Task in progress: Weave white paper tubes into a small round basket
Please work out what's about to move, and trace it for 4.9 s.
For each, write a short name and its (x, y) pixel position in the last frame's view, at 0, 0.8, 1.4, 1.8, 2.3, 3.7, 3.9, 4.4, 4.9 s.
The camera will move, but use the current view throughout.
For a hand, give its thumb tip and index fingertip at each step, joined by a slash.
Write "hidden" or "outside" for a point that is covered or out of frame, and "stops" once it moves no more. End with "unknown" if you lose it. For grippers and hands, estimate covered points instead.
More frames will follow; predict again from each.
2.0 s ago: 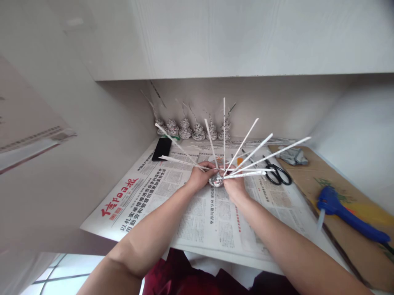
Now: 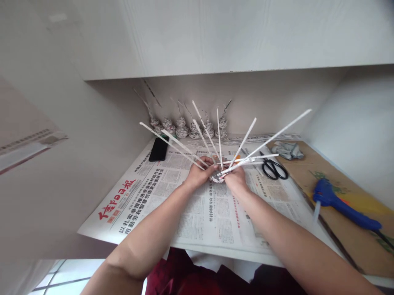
left hand: (218, 166)/(214, 164) (217, 169)/(214, 168) (214, 167)/(211, 170) (216, 166)/(215, 166) (216, 165)/(216, 164) (209, 162)/(210, 159) (211, 164)/(212, 160) (213, 162)/(212, 163) (215, 165)/(215, 166)
right hand: (218, 166)/(219, 165) (217, 166)/(218, 165) (219, 167)/(219, 161) (219, 163)/(221, 165) (225, 158)/(226, 161) (220, 164)/(218, 161) (223, 165)/(219, 165) (221, 168)/(217, 169) (220, 170)/(217, 167)

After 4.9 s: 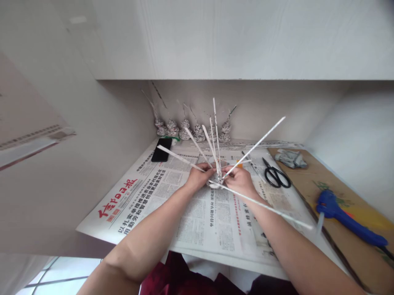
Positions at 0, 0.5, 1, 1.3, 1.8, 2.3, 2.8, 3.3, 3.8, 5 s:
left hand: (218, 170)/(217, 170) (216, 170)/(218, 171) (215, 171)/(219, 170) (216, 172)/(220, 171) (215, 172)/(220, 171) (216, 175)/(220, 175) (211, 169)/(212, 168) (207, 167)/(208, 165) (211, 168)/(211, 165) (214, 168)/(213, 168)
right hand: (222, 175)/(219, 172) (223, 174)/(220, 172) (223, 174)/(220, 168) (224, 173)/(221, 171) (224, 173)/(221, 173) (220, 173)/(218, 173) (225, 168)/(224, 164) (217, 180)/(214, 170) (216, 177)/(216, 176) (217, 169)/(218, 172)

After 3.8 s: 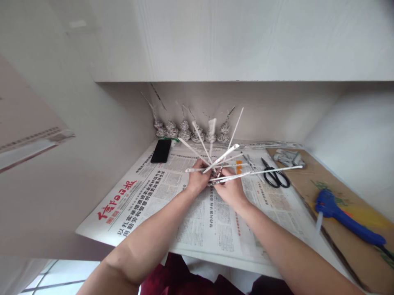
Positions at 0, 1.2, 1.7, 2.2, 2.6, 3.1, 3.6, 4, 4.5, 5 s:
left hand: (210, 169)/(211, 166) (213, 169)/(212, 168) (213, 164)/(211, 167) (218, 174)/(217, 168) (210, 167)/(218, 168) (217, 182)/(218, 169) (218, 171)/(214, 170) stops
right hand: (215, 178)/(215, 177) (217, 170)/(217, 172) (218, 170)/(216, 171) (222, 168)/(219, 170) (222, 169)/(220, 171) (222, 169)/(219, 171) (219, 170)/(218, 172) (220, 171)/(220, 171) (222, 169)/(226, 167) (223, 169)/(224, 164)

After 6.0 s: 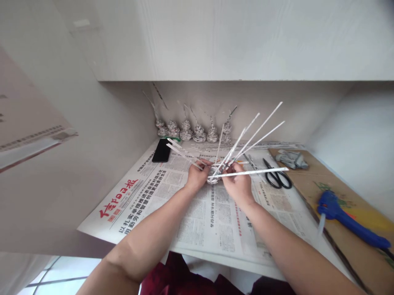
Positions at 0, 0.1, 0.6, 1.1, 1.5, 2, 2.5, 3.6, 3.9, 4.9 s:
partly woven paper-tube basket: (214, 175) (214, 175) (214, 178) (215, 180) (215, 179) (218, 183) (219, 184) (219, 184) (217, 185) (215, 181)
left hand: (211, 166)/(212, 165) (212, 166)/(212, 164) (215, 166)/(213, 165) (217, 171)/(216, 170) (217, 169)/(216, 166) (222, 176)/(221, 174) (223, 177)/(223, 175) (222, 177)/(221, 175) (222, 177)/(220, 177) (218, 174)/(217, 170)
right hand: (223, 170)/(224, 165) (222, 171)/(223, 166) (222, 173)/(220, 168) (222, 177)/(217, 168) (222, 177)/(218, 167) (224, 172)/(221, 169) (224, 170)/(226, 173) (223, 174)/(221, 168) (222, 174)/(219, 168) (227, 177)/(226, 178)

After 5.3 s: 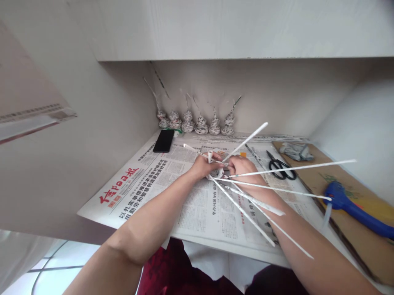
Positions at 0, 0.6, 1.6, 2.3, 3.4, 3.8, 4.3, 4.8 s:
partly woven paper-tube basket: (218, 173) (217, 170) (217, 163) (222, 167) (219, 168) (220, 172) (222, 171) (223, 169)
left hand: (224, 165)/(221, 162) (220, 162)/(221, 162) (213, 154)/(215, 153) (221, 160)/(220, 157) (221, 160)/(219, 161) (219, 163)/(220, 162) (220, 162)/(221, 159) (224, 159)/(220, 158)
right hand: (232, 167)/(230, 169) (228, 167)/(228, 169) (223, 162)/(228, 166) (225, 162)/(226, 163) (226, 163)/(225, 162) (224, 162)/(225, 162) (231, 155)/(234, 154) (233, 153)/(237, 152)

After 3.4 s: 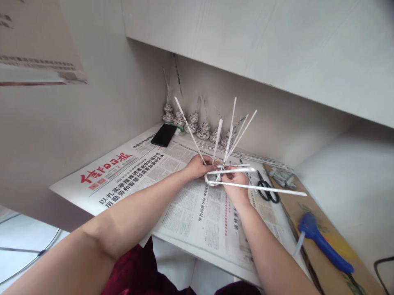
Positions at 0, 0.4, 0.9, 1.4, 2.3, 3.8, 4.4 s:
left hand: (218, 168)/(215, 169) (215, 171)/(216, 170) (216, 170)/(217, 168) (222, 168)/(218, 166) (212, 165)/(214, 163) (213, 166)/(215, 163) (209, 165)/(213, 164)
right hand: (222, 173)/(221, 172) (220, 171)/(221, 171) (229, 166)/(231, 166) (231, 165)/(234, 165) (223, 167)/(223, 166) (217, 170)/(216, 166) (213, 174)/(214, 166)

